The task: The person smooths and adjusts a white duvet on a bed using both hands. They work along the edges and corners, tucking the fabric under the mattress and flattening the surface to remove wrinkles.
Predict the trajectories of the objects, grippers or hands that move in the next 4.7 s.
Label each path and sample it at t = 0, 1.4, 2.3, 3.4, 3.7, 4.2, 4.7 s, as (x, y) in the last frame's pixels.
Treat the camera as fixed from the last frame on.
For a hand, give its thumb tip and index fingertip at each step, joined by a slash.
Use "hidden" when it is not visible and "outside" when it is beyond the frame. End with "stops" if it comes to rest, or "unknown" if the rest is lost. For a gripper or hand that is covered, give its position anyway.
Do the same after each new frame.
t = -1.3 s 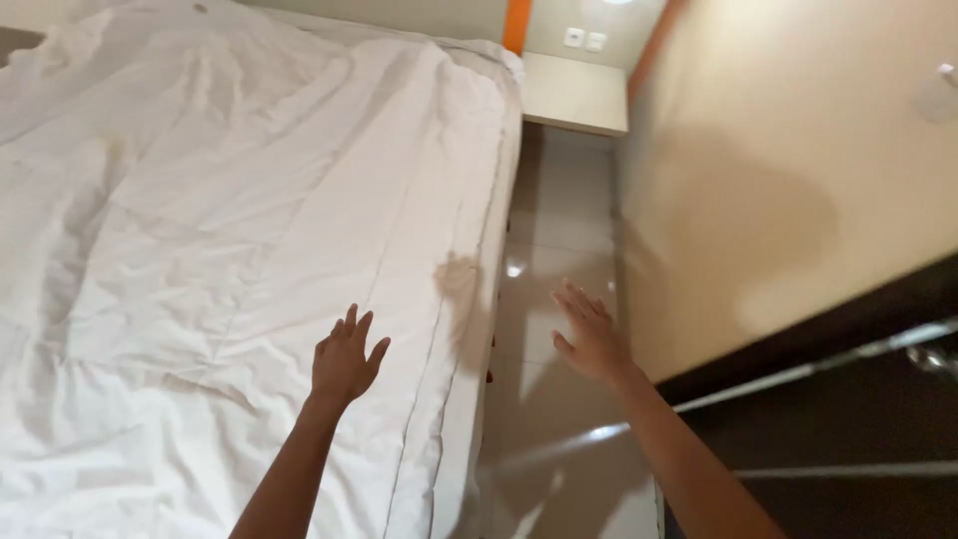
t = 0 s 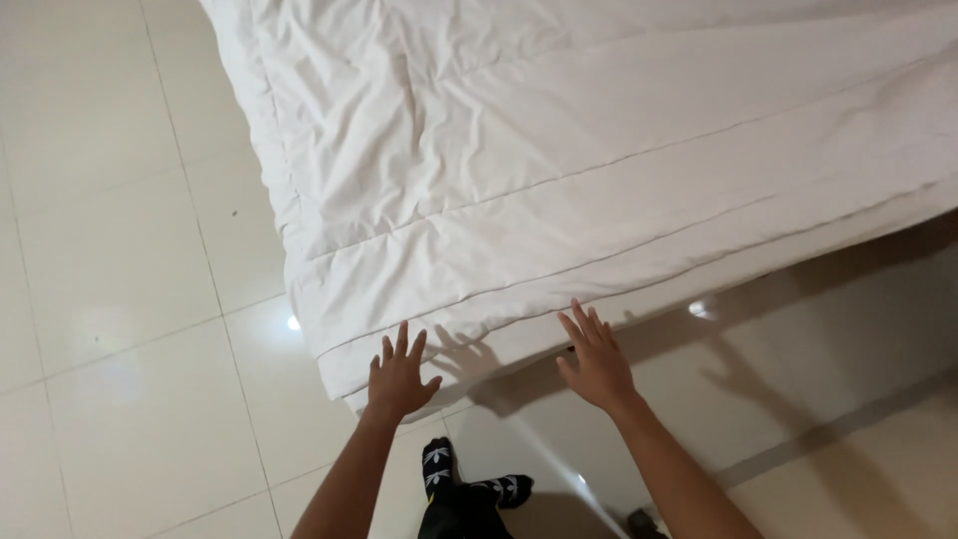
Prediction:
white quilted duvet: (599, 120) (524, 232) (557, 172) (499, 174) (489, 175) (476, 186) (483, 187)
left hand: (437, 383)/(422, 331) (455, 369)/(439, 330) (421, 349)/(428, 325) (415, 357)/(424, 340) (336, 355)/(331, 325) (343, 413)/(349, 380) (346, 417)/(347, 386)
right hand: (561, 359)/(561, 313) (541, 345)/(540, 305) (540, 319)/(529, 289) (444, 356)/(420, 322) (461, 353)/(431, 318) (478, 352)/(452, 310) (530, 353)/(508, 308)

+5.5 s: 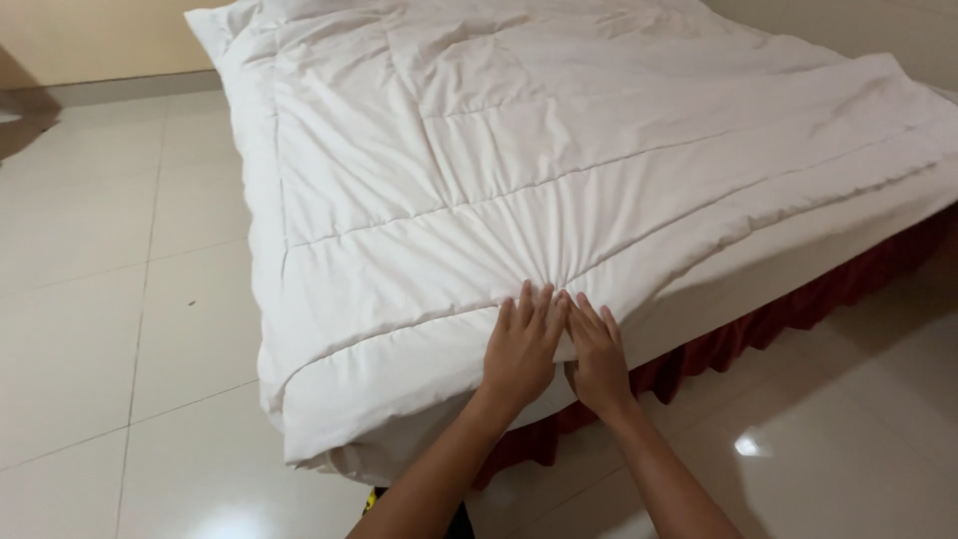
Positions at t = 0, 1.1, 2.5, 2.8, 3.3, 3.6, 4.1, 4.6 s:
white quilted duvet: (524, 142) (526, 146) (526, 149) (534, 147) (531, 142) (529, 131) (546, 122) (539, 114)
left hand: (541, 341)/(558, 293) (532, 353)/(561, 322) (608, 349)/(620, 289) (609, 312)/(623, 279) (609, 312)/(622, 281) (604, 310)/(619, 280) (606, 311)/(622, 278) (594, 315)/(614, 282)
right hand: (581, 350)/(563, 299) (670, 346)/(645, 293) (654, 338)/(639, 288) (651, 335)/(638, 290) (642, 331)/(635, 288) (647, 328)/(633, 288) (669, 313)/(651, 277) (711, 300)/(683, 254)

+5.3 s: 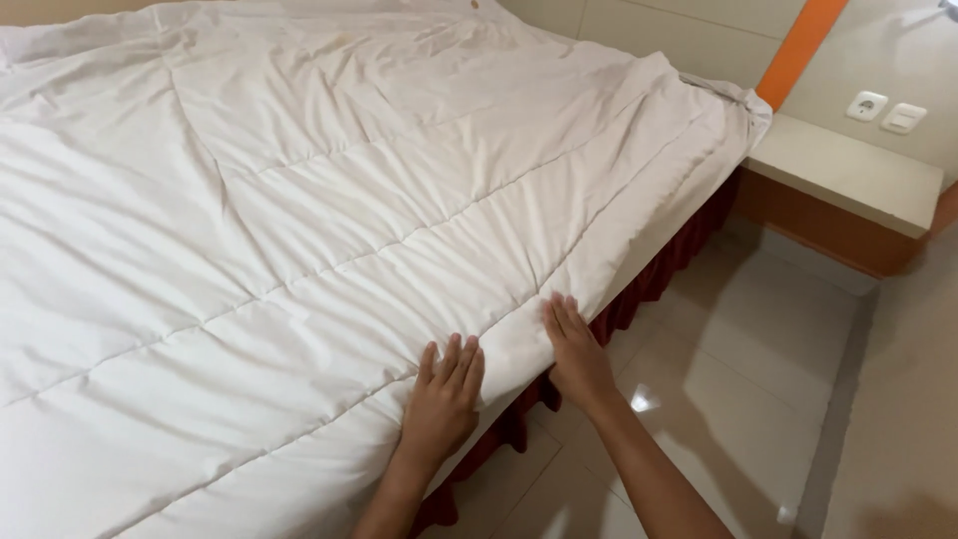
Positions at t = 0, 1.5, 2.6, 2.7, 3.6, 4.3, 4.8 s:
white quilted duvet: (344, 187) (339, 227) (326, 233) (330, 232) (236, 255) (181, 272) (275, 249)
left hand: (461, 396)/(475, 350) (399, 486)/(392, 417) outside/(275, 464) outside/(242, 467) outside outside (252, 524)/(273, 451)
right hand: (570, 356)/(546, 302) (535, 397)/(493, 339) (439, 462)/(378, 408) (437, 473)/(379, 418) outside/(173, 530) outside/(199, 508) (454, 435)/(401, 381)

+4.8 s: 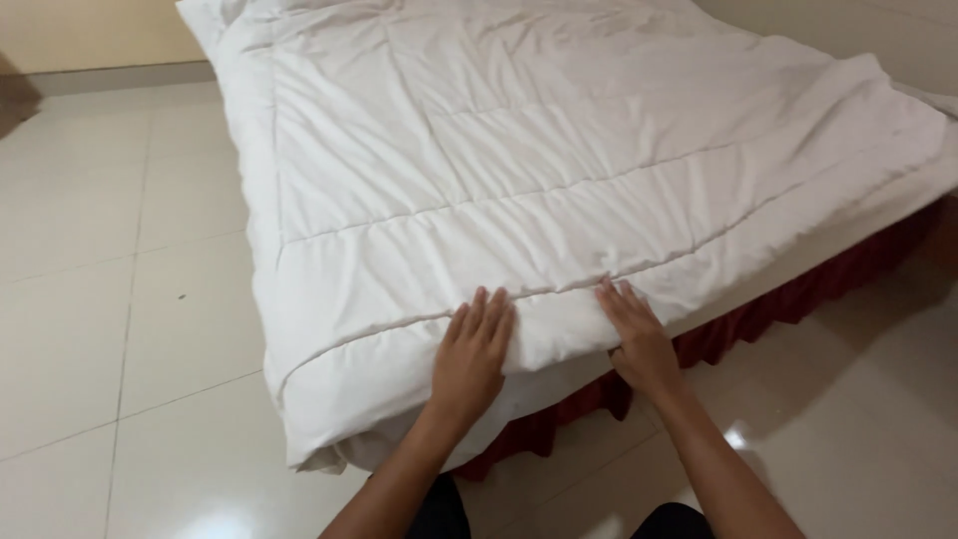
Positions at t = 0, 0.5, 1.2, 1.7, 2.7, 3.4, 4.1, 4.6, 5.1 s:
white quilted duvet: (539, 150) (532, 131) (529, 126) (525, 133) (531, 129) (538, 131) (545, 136) (561, 140) (561, 142)
left hand: (480, 354)/(507, 305) (490, 362)/(515, 317) (586, 319)/(604, 285) (589, 327)/(609, 298) (640, 310)/(658, 279) (640, 318)/(661, 283) (592, 315)/(616, 281) (574, 331)/(588, 307) (546, 273)/(535, 243)
right hand: (631, 345)/(600, 286) (636, 348)/(604, 292) (682, 313)/(670, 255) (689, 323)/(666, 271) (713, 295)/(695, 251) (715, 325)/(703, 278) (688, 321)/(668, 265) (660, 317)/(647, 261) (643, 334)/(615, 279)

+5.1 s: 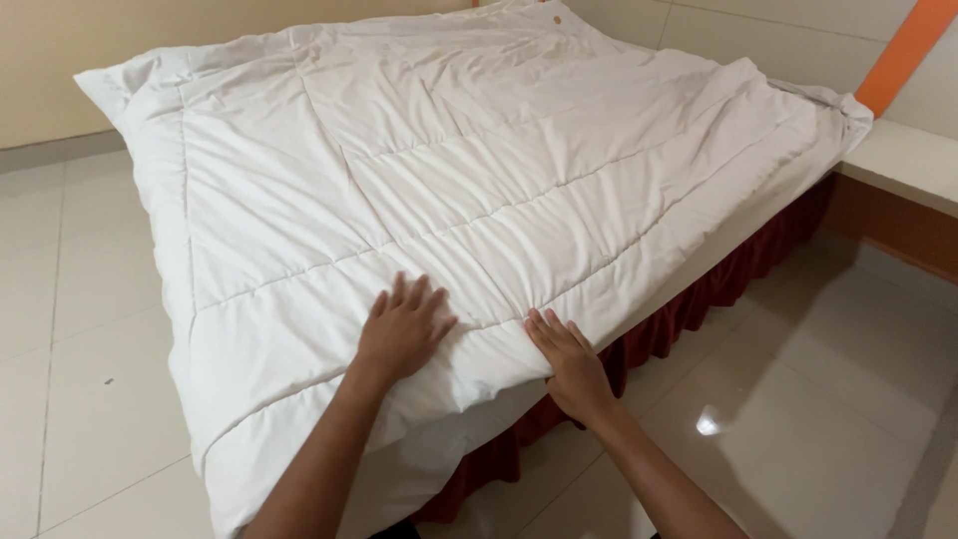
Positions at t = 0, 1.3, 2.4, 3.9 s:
left hand: (456, 322)/(443, 292) (464, 307)/(442, 274) (454, 311)/(442, 277) (553, 40)/(549, 21)
right hand: (566, 370)/(528, 317) (477, 315)/(475, 279) (553, 293)/(547, 252) (750, 41)/(757, 8)

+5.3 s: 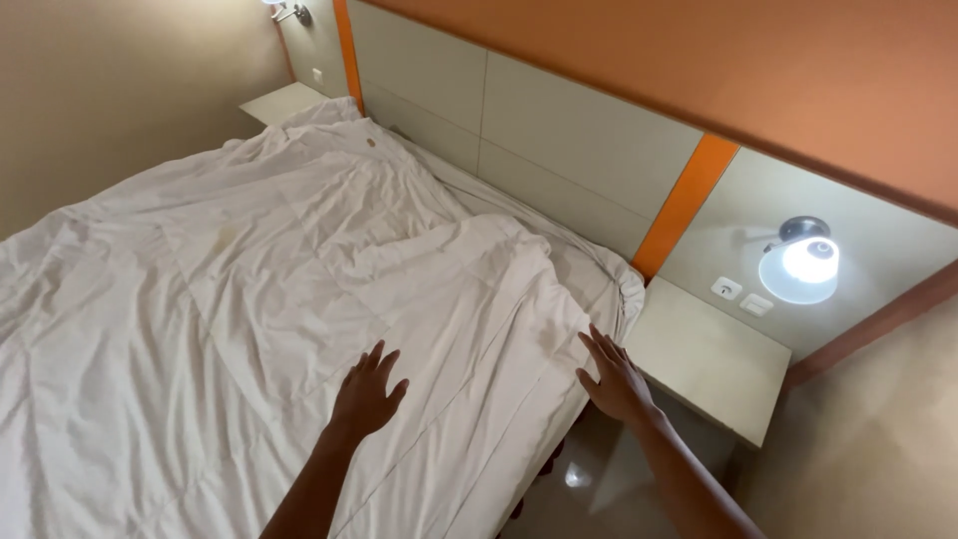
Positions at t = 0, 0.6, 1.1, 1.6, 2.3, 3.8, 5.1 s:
white quilted duvet: (262, 329) (262, 329) (262, 329) (262, 329) (410, 275) (442, 263) (408, 228)
left hand: (404, 383)/(394, 350) (449, 312)/(436, 292) (467, 280)/(456, 265) (503, 271)/(489, 262) (540, 274)/(523, 266) (577, 268)/(575, 259) (560, 234)/(546, 219)
right hand: (580, 372)/(582, 332) (589, 286)/(583, 257) (580, 257)/(576, 235) (558, 246)/(550, 226) (545, 256)/(535, 243) (595, 283)/(577, 254) (578, 224)/(554, 197)

